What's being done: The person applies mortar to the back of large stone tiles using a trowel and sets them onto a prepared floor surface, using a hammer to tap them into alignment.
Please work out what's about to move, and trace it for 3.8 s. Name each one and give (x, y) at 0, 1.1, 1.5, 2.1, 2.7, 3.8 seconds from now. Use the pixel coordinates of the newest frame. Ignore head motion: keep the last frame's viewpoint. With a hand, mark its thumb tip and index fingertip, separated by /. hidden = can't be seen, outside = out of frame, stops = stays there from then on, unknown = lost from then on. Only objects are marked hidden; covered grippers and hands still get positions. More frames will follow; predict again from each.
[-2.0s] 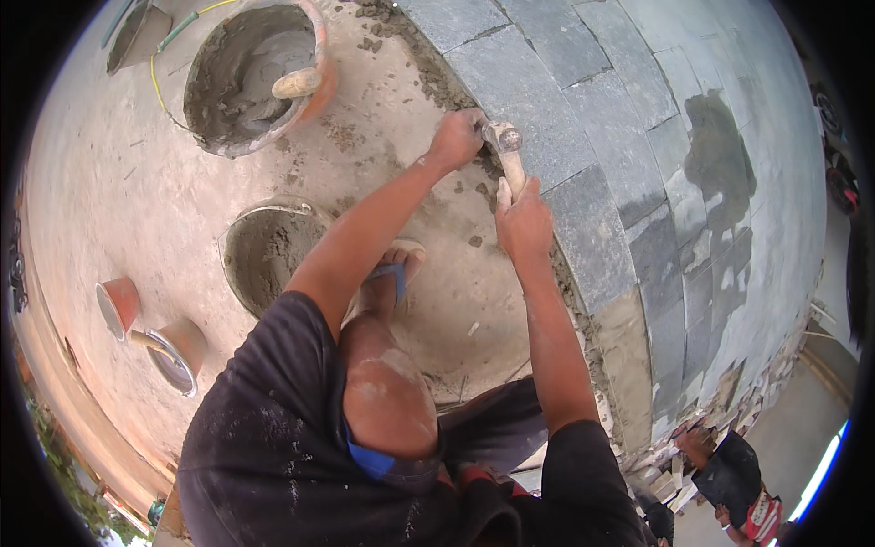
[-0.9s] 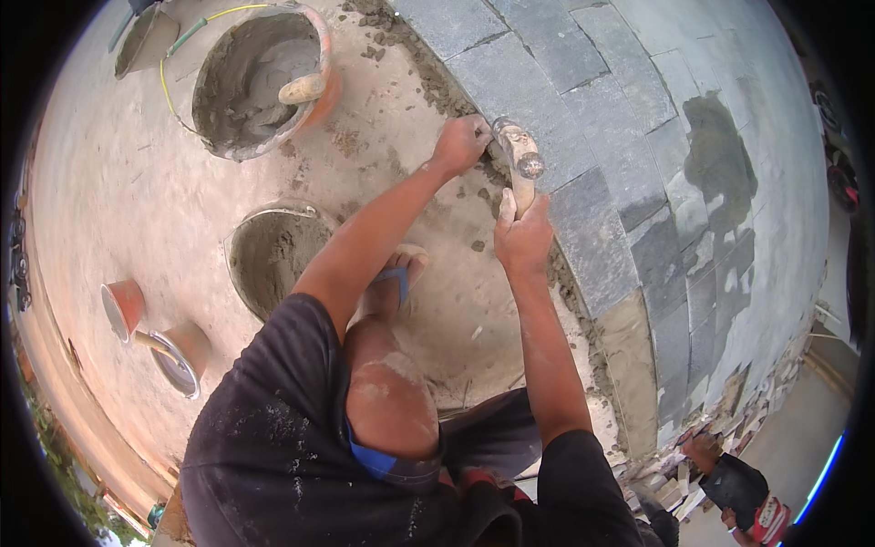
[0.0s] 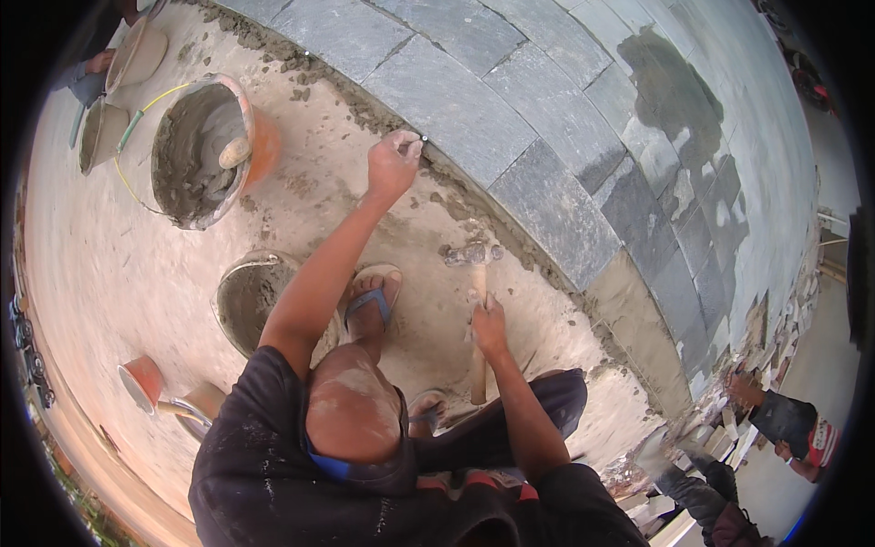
wooden-handled metal hammer: (479, 294) (475, 339) (517, 309) (588, 186) (584, 186) (536, 104)
left hand: (419, 145)/(418, 143) (517, 296)/(505, 315) (533, 200)/(522, 187) (499, 124)/(498, 90) stops
right hand: (475, 296)/(473, 299) (526, 282)/(512, 263) (601, 276)/(593, 262) (630, 232)/(631, 236) (625, 229)/(625, 231) (587, 138)/(587, 149)

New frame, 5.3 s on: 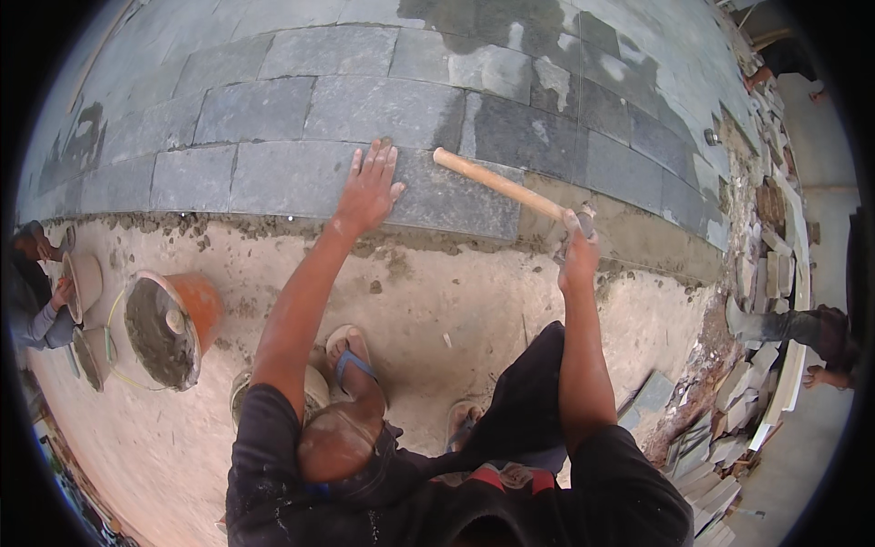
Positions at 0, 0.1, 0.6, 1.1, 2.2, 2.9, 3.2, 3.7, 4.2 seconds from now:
wooden-handled metal hammer: (517, 193) (518, 190) (534, 199) (526, 193) (484, 205) (465, 218) (445, 250) (380, 294) (349, 299)
left hand: (402, 184)/(392, 149) (405, 184)/(394, 149) (428, 193)/(418, 152) (401, 172)/(384, 135) (343, 219)/(337, 194) (339, 227)/(328, 202) (304, 243)/(289, 222) (256, 262)/(241, 252) (191, 291)/(181, 285)
right hand: (570, 213)/(575, 220) (575, 214)/(579, 219) (588, 226)/(590, 228) (588, 222)/(589, 221) (553, 218)/(557, 214) (536, 221)/(541, 218) (507, 239)/(514, 236) (423, 273)/(430, 278) (401, 314)/(403, 304)

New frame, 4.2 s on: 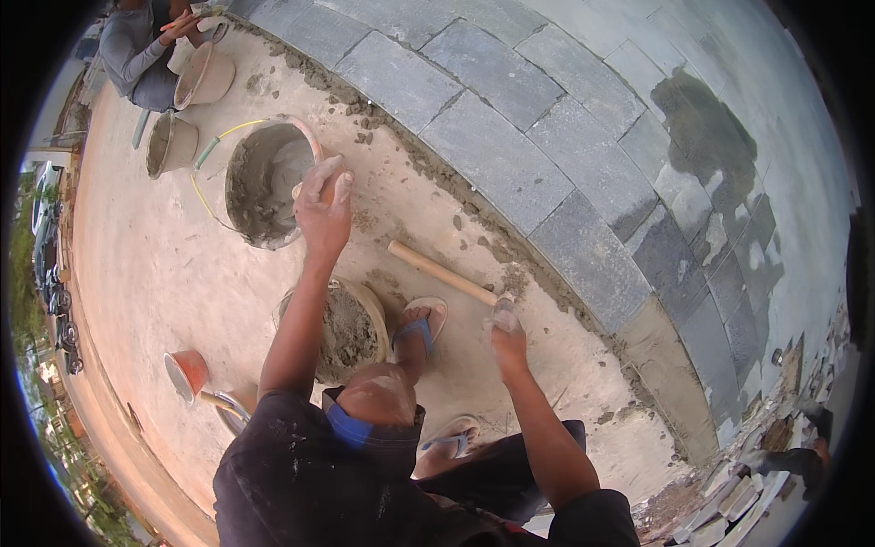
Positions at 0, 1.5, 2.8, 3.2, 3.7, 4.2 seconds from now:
mortar trowel: (297, 194) (304, 191) outside outside outside (696, 517)
left hand: (350, 181)/(341, 167) (307, 205)/(307, 178) outside outside outside/(395, 531) outside
right hand: (490, 324)/(495, 316) outside outside/(444, 540) outside outside outside/(662, 541)

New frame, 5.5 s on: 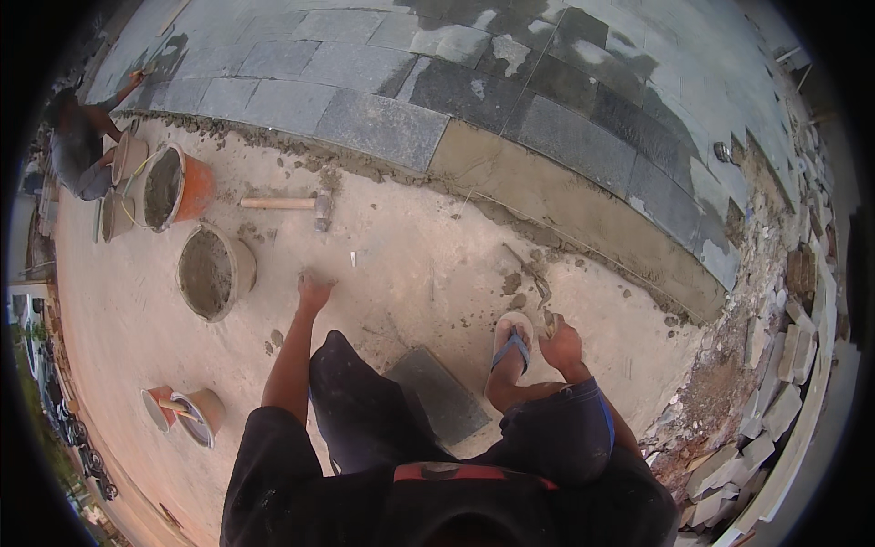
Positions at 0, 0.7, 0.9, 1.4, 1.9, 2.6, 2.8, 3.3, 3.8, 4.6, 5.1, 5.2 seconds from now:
mortar trowel: (541, 295) (542, 200) (548, 218) (569, 236) (512, 204) (459, 182) (453, 179) (454, 176) (511, 193) (541, 208) (491, 191) (483, 187)
left hand: (340, 281)/(310, 266) (358, 285)/(308, 262) (357, 285)/(307, 262) unknown
right hand: (546, 333)/(555, 318) (545, 245)/(545, 241) (553, 247)/(551, 248) (570, 271)/(567, 271) (522, 243)/(521, 243) (447, 211)/(453, 206) (434, 206)/(443, 205) (433, 205)/(449, 203) (495, 222)/(502, 224) (543, 237)/(546, 244) (502, 224)/(505, 229) (492, 220)/(495, 226)

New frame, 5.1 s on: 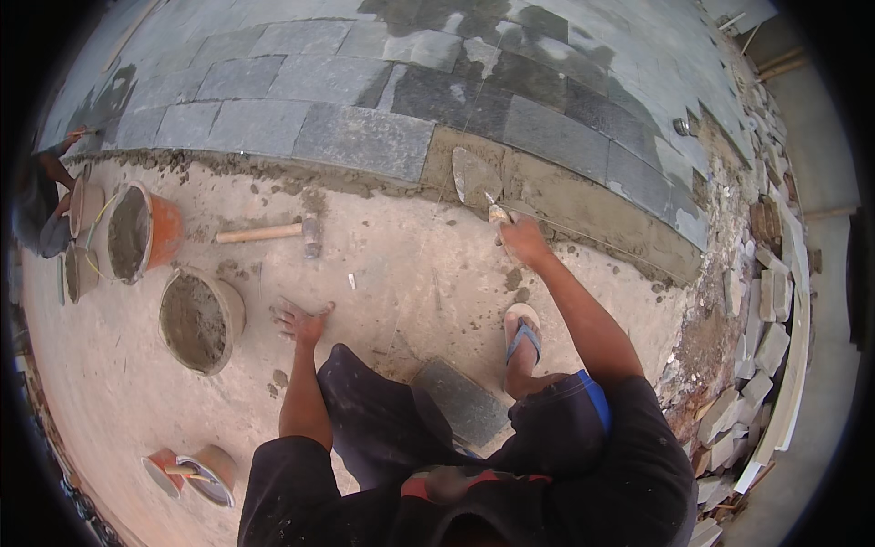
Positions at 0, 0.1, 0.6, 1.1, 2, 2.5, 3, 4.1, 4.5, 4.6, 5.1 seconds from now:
mortar trowel: (484, 193) (476, 189) (485, 195) (463, 181) (539, 197) (582, 232) (447, 216) (304, 319) (458, 227) (513, 206) (603, 206)
beige mortar bucket: (201, 320) (201, 320) (201, 320) (201, 320) (201, 320) (201, 320) (201, 319) (265, 307) (265, 315) (264, 315) (240, 361)
right hand: (499, 223)/(501, 228) (490, 221)/(491, 226) (495, 226)/(496, 233) (470, 211)/(479, 216) (551, 221)/(554, 228) (589, 252)/(585, 256) (487, 256)/(481, 241) (333, 324)/(332, 307) (502, 262)/(496, 238) (550, 255)/(547, 229) (607, 253)/(619, 235)

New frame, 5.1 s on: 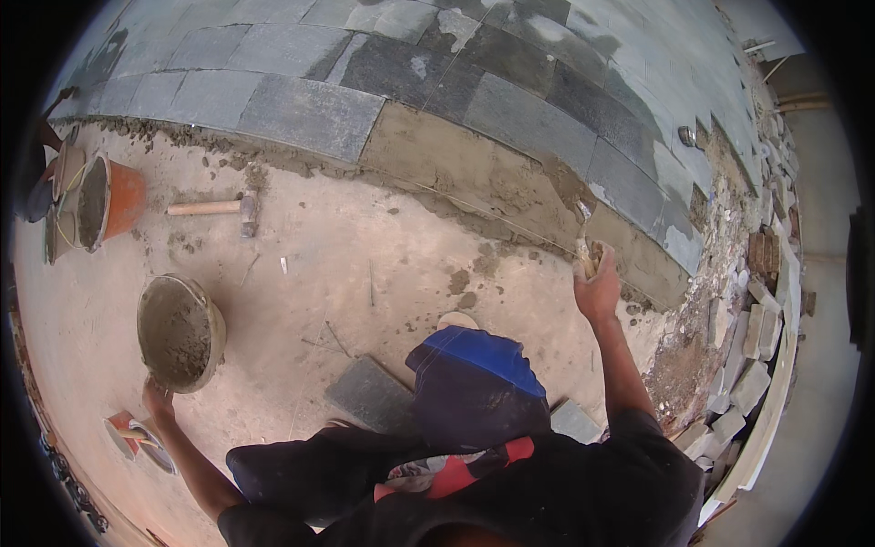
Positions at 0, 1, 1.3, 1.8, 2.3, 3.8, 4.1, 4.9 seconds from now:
mortar trowel: (581, 212) (526, 236) (542, 230) (553, 210) (527, 221) (547, 198) (573, 228) (514, 228)
beige mortar bucket: (180, 332) (190, 356) stops
large orange bucket with yellow handle: (108, 200) (115, 196) (118, 195) (124, 210) (129, 242) (138, 252) stops
left hand: (150, 374)/(154, 367) (93, 237)/(102, 232) (99, 237)/(108, 226) (113, 243)/(116, 234) (132, 273)/(136, 263) (143, 285)/(145, 279) stops
right hand: (577, 267)/(596, 248) (543, 262)/(537, 275) (558, 268)/(576, 255) (571, 250)/(591, 233) (531, 233)/(523, 248) (569, 230)/(579, 224) (580, 257)/(581, 263) (535, 261)/(535, 266)

